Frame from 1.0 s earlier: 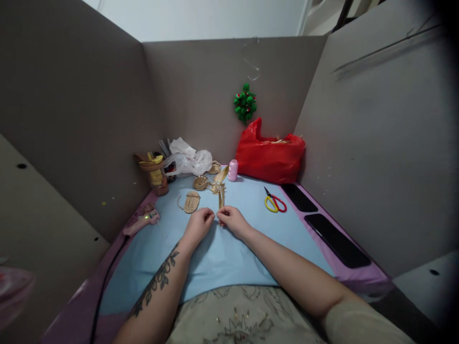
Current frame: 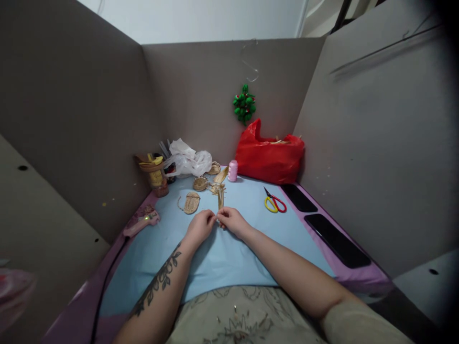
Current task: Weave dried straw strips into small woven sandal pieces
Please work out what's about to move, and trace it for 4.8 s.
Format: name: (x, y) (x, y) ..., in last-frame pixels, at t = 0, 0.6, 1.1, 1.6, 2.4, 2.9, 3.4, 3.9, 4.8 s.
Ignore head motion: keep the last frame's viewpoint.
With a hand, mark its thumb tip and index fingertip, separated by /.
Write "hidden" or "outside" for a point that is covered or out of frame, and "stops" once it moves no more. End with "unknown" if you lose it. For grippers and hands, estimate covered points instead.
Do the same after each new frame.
left hand: (215, 218)/(216, 220) (225, 215)/(225, 210) (228, 216)/(229, 213) (228, 214)/(228, 216) (227, 214)/(228, 216) (227, 214)/(227, 216) (225, 208)/(226, 204) (224, 209)/(224, 211) (224, 207)/(223, 210)
right hand: (217, 217)/(218, 218) (224, 211)/(227, 213) (226, 211)/(228, 212) (230, 211)/(231, 212) (233, 211)/(231, 214) (232, 208)/(231, 211) (228, 208)/(226, 210) (231, 207)/(229, 209) (233, 206)/(231, 208)

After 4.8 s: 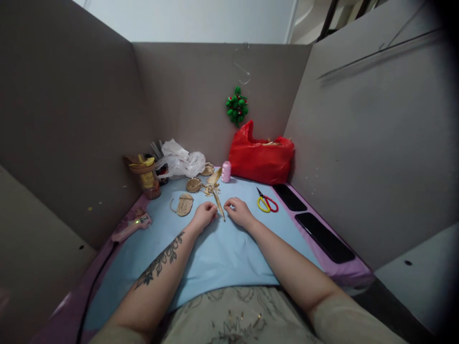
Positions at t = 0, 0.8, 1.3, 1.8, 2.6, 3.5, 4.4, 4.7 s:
left hand: (218, 209)/(216, 211) (210, 209)/(210, 211) (209, 210)/(210, 212) (207, 211)/(208, 213) (217, 210)/(215, 210) (213, 212)/(216, 212) stops
right hand: (227, 207)/(225, 210) (230, 211)/(227, 213) (234, 215)/(232, 216) (237, 219)/(235, 220) (224, 207)/(226, 207) (225, 213)/(223, 212) (222, 213)/(221, 213) (220, 214)/(220, 210)

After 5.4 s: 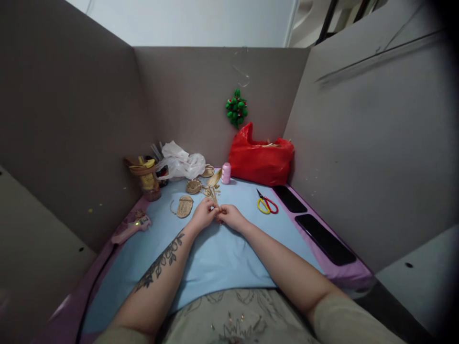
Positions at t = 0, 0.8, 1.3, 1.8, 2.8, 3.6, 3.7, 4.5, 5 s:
left hand: (217, 209)/(218, 211) (214, 213)/(216, 213) (213, 211)/(215, 214) (217, 220)/(219, 208) stops

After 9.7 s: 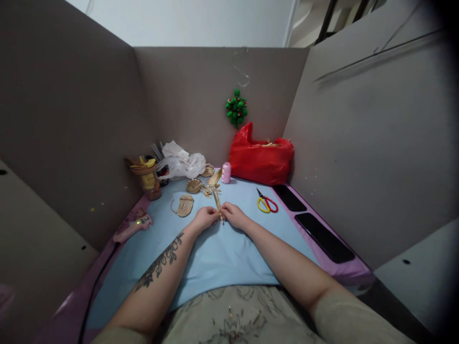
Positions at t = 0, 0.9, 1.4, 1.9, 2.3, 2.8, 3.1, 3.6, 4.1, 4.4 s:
left hand: (220, 215)/(219, 218) (219, 218)/(219, 214) (221, 216)/(219, 218) (218, 211)/(217, 214) (216, 212)/(216, 215) (216, 205)/(212, 209) (216, 206)/(213, 210) (220, 209)/(216, 212) (212, 207)/(212, 209) (216, 210)/(217, 211)
right hand: (222, 211)/(221, 213) (220, 211)/(223, 209) (229, 198)/(227, 202) (222, 217)/(220, 215) (226, 211)/(225, 214) (224, 214)/(223, 217) (222, 213)/(223, 214) (219, 214)/(218, 216) (219, 213)/(218, 211) (216, 217)/(216, 215)

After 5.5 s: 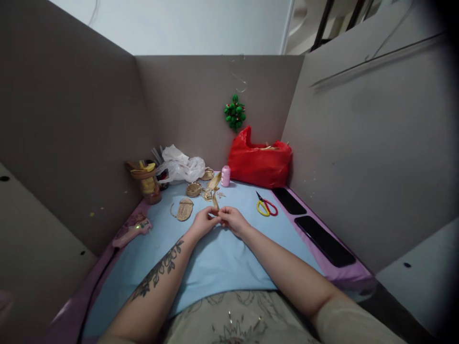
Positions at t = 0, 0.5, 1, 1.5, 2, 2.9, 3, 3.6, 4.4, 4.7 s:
left hand: (220, 219)/(219, 213) (219, 219)/(220, 221) (217, 218)/(218, 219) (220, 220)/(221, 221) (219, 219)/(220, 220) (218, 218)/(218, 221) (217, 217)/(217, 220) (218, 210)/(220, 212) (206, 217)/(208, 220) (216, 211)/(214, 215)
right hand: (218, 213)/(221, 216) (218, 216)/(219, 217) (219, 214)/(221, 215) (219, 216)/(220, 217) (222, 217)/(223, 218) (221, 215)/(220, 215) (221, 214)/(220, 213) (220, 213)/(219, 212) (228, 216)/(225, 218) (225, 217)/(224, 219)

